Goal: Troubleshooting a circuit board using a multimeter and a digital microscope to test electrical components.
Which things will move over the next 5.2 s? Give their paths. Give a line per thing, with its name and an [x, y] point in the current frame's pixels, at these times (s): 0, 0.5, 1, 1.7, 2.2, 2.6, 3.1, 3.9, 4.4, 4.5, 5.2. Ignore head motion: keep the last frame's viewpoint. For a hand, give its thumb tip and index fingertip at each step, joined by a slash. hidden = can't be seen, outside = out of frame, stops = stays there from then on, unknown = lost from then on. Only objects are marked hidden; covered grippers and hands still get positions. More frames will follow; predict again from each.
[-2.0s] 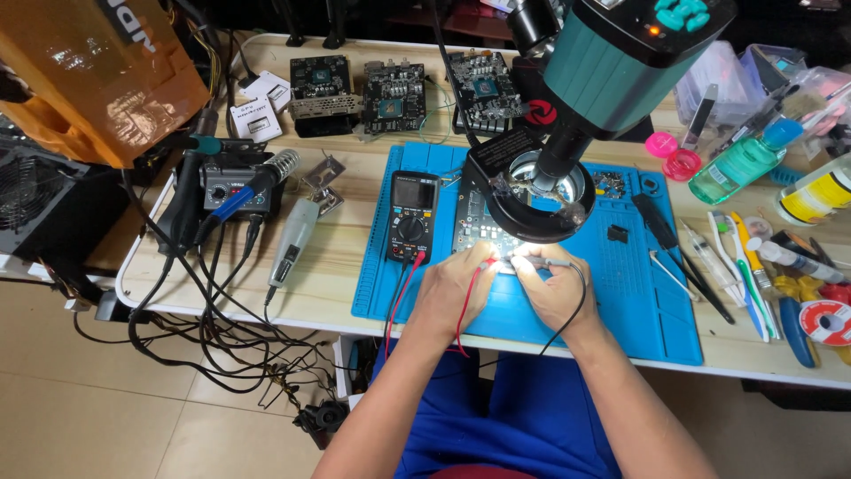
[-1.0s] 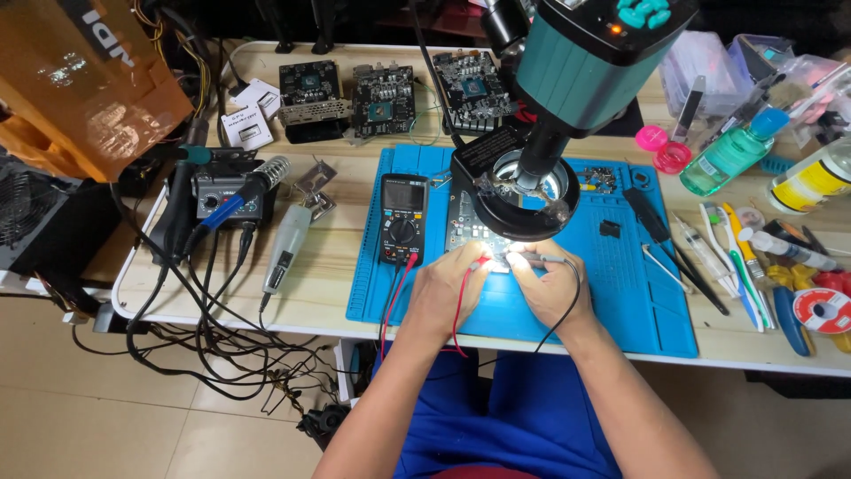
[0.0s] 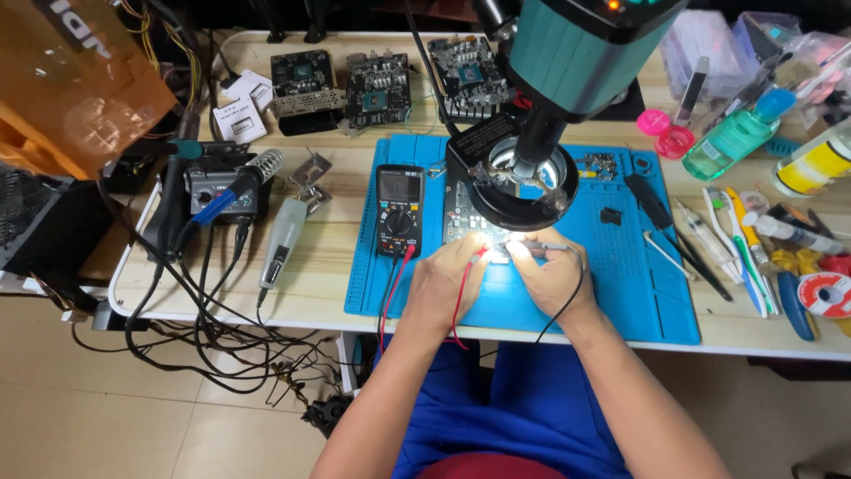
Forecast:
black multimeter probe: [539, 245] [578, 227] [562, 238] [560, 239] [563, 238] [563, 237] [564, 240] [560, 243] [551, 248] stops
right hand: [514, 242]/[520, 242] [546, 225]/[549, 227] [525, 233]/[529, 233] [529, 233]/[530, 233] [534, 233]/[533, 229] [534, 232]/[533, 224] [536, 237]/[534, 232] [530, 241]/[529, 238] [524, 249]/[525, 243] stops

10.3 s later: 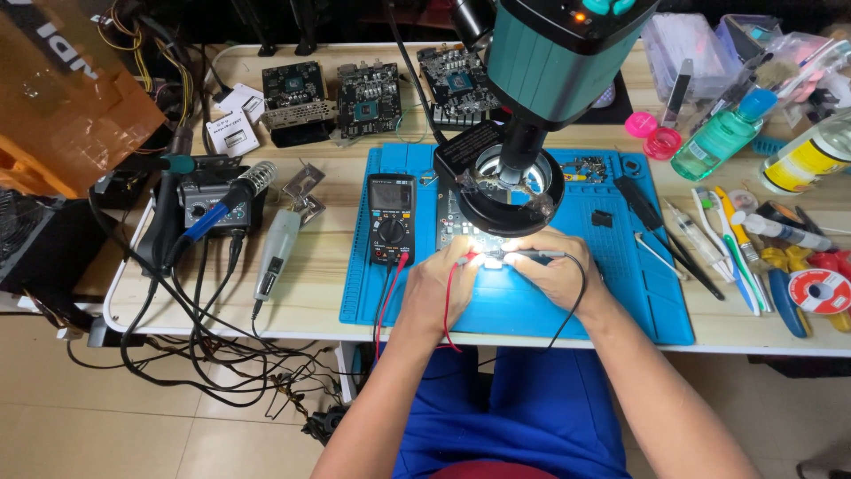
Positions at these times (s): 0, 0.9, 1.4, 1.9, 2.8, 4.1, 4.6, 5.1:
red multimeter probe: [467, 257] [465, 256] [466, 256] [465, 254] [465, 254] [462, 253] [459, 250] [454, 245]

